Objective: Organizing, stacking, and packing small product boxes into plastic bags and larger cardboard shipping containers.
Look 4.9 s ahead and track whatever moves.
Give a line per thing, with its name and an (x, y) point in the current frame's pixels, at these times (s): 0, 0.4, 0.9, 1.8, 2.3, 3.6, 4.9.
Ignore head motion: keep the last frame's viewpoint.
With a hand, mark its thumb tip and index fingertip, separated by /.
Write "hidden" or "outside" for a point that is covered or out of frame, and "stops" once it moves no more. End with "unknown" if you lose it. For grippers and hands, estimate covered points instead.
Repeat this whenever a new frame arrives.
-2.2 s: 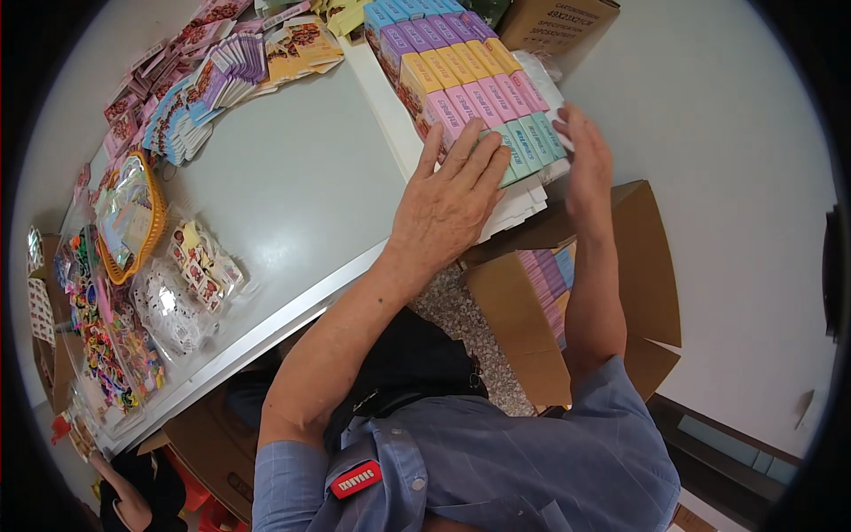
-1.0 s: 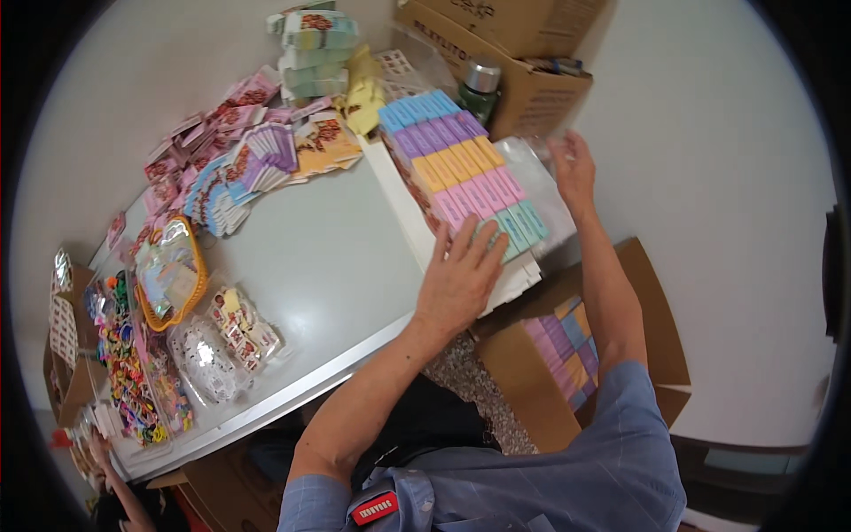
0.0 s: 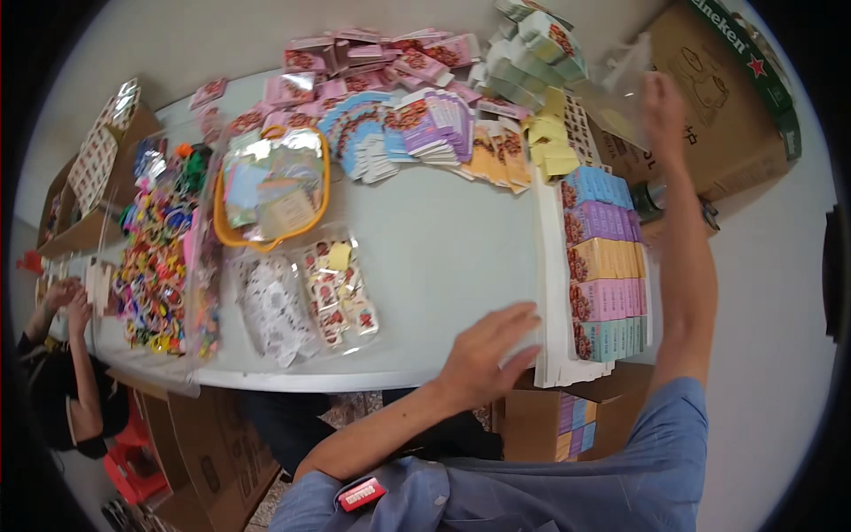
clear plastic bag: (616, 93) (502, 252) (438, 293) (372, 411) (220, 427) (407, 352) (443, 276)
left hand: (529, 350)/(532, 316) (474, 313)/(444, 253) (418, 323)/(431, 324) (285, 406)/(294, 362) unknown
right hand: (641, 78)/(638, 81) (517, 209)/(521, 194) (482, 307)/(494, 265) (477, 325)/(489, 254) (430, 380)/(404, 331) (544, 273)/(537, 274) (500, 189)/(504, 185)

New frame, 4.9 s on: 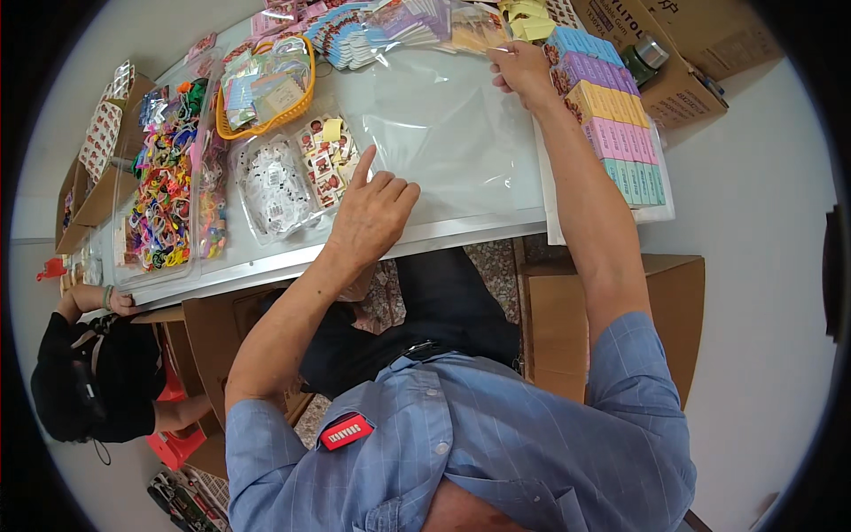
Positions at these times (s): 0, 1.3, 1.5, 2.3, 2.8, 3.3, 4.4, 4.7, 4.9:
clear plastic bag: (436, 126) (441, 142) (443, 141) (455, 154) (457, 156) (453, 143) (498, 157) (486, 176) (473, 149)
left hand: (406, 195)/(406, 195) (454, 209)/(453, 184) (457, 209)/(453, 187) (452, 199)/(447, 179) (445, 182)/(442, 178) (465, 181)/(468, 172) (447, 149)/(443, 137) (463, 164)/(459, 152) (456, 158)/(459, 147)
right hand: (487, 52)/(493, 53) (482, 238)/(471, 245) (466, 258)/(455, 264) (463, 269)/(454, 275) (461, 279)/(460, 296) (455, 188)/(450, 156) (462, 173)/(456, 162) (471, 208)/(464, 163) (454, 203)/(451, 150)

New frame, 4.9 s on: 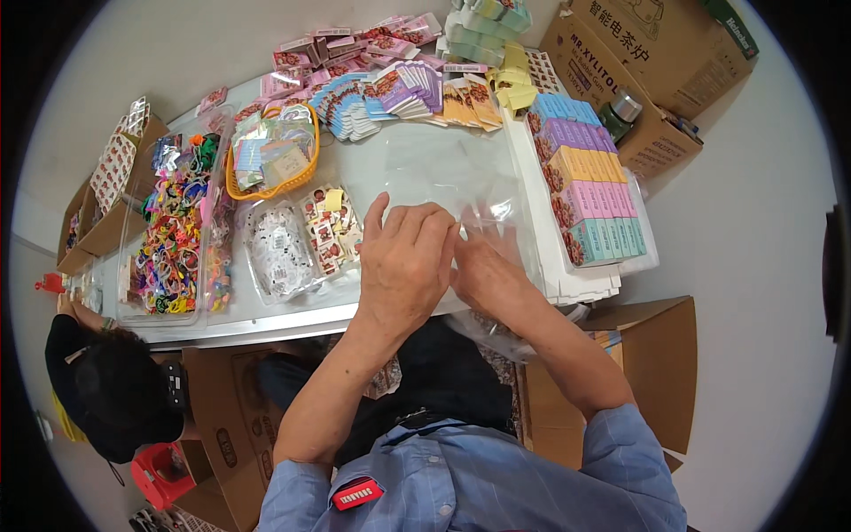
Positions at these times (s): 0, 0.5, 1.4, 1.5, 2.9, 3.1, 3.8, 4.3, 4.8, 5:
block of pastel product boxes: (585, 172) (585, 172) (585, 172) (585, 172) (598, 388) (593, 399) (493, 410) (513, 373) (499, 360) (492, 352)
clear plastic bag: (463, 219) (447, 227) (441, 238) (441, 238) (441, 238) (441, 238) (451, 224) (448, 212) (444, 218) (446, 208)
left hand: (447, 230)/(449, 219) (435, 245)/(444, 217) (551, 223)/(524, 194) (549, 197)/(525, 187) (545, 450)/(555, 402) (469, 361)/(487, 326) (449, 248)/(445, 241) (445, 257)/(443, 251) (440, 234)/(438, 226) (437, 225)/(433, 221)
right hand: (446, 271)/(443, 221) (435, 245)/(435, 190) (628, 157)/(600, 169) (626, 157)/(598, 169) (638, 396)/(608, 359) (640, 405)/(615, 357) (558, 408)/(508, 362) (567, 367)/(533, 334) (552, 356)/(527, 314) (540, 345)/(514, 308)

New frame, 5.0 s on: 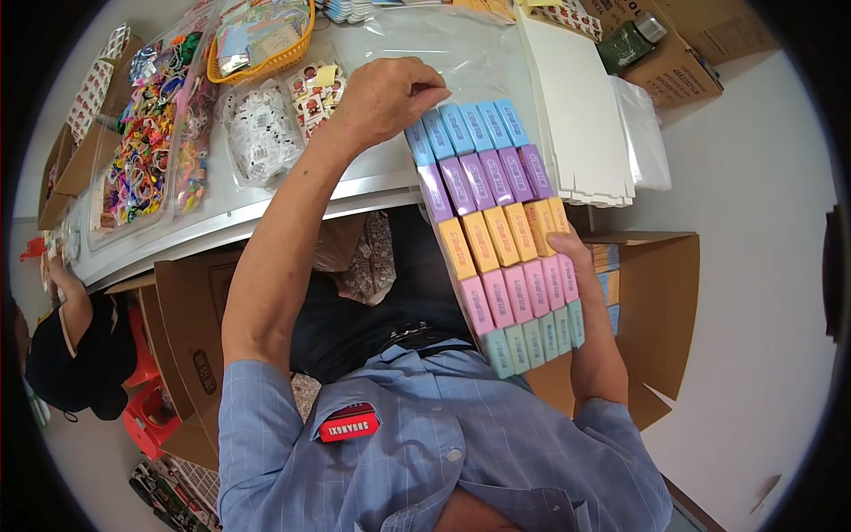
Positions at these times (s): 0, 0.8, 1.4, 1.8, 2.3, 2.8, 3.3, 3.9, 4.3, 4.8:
block of pastel product boxes: (497, 239) (458, 220) (457, 228) (459, 230) (459, 227) (458, 224) (466, 222) (473, 216) (478, 222) (471, 226)
clear plastic bag: (449, 86) (437, 83) (441, 82) (442, 81) (449, 74) (454, 74) (455, 76) (457, 74) (464, 73) (467, 77)
left hand: (441, 95)/(437, 92) (422, 90)/(418, 85) (423, 96)/(421, 92) (435, 88)/(431, 86) (450, 89)/(443, 86) (457, 99)/(450, 83) (389, 149)/(372, 117) (406, 141)/(397, 136) (413, 125)/(407, 121) (416, 109)/(410, 106)
right hand: (553, 234)/(521, 197) (501, 224)/(477, 191) (503, 135)/(503, 107) (497, 133)/(493, 110) (503, 117)/(512, 91) (502, 92)/(499, 81) (513, 107)/(510, 95) (523, 111)/(517, 110) (531, 113)/(527, 108) (535, 123)/(529, 116)

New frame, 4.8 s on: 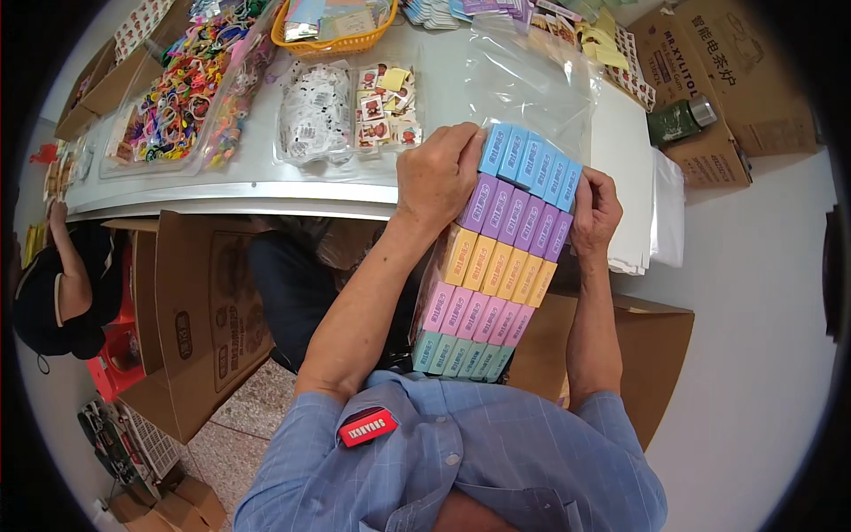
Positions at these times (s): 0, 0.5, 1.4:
left hand: (479, 137)/(473, 133) (483, 147)/(478, 141) (467, 160)/(461, 148)
right hand: (580, 180)/(576, 172) (575, 183)/(571, 177) (551, 194)/(557, 180)

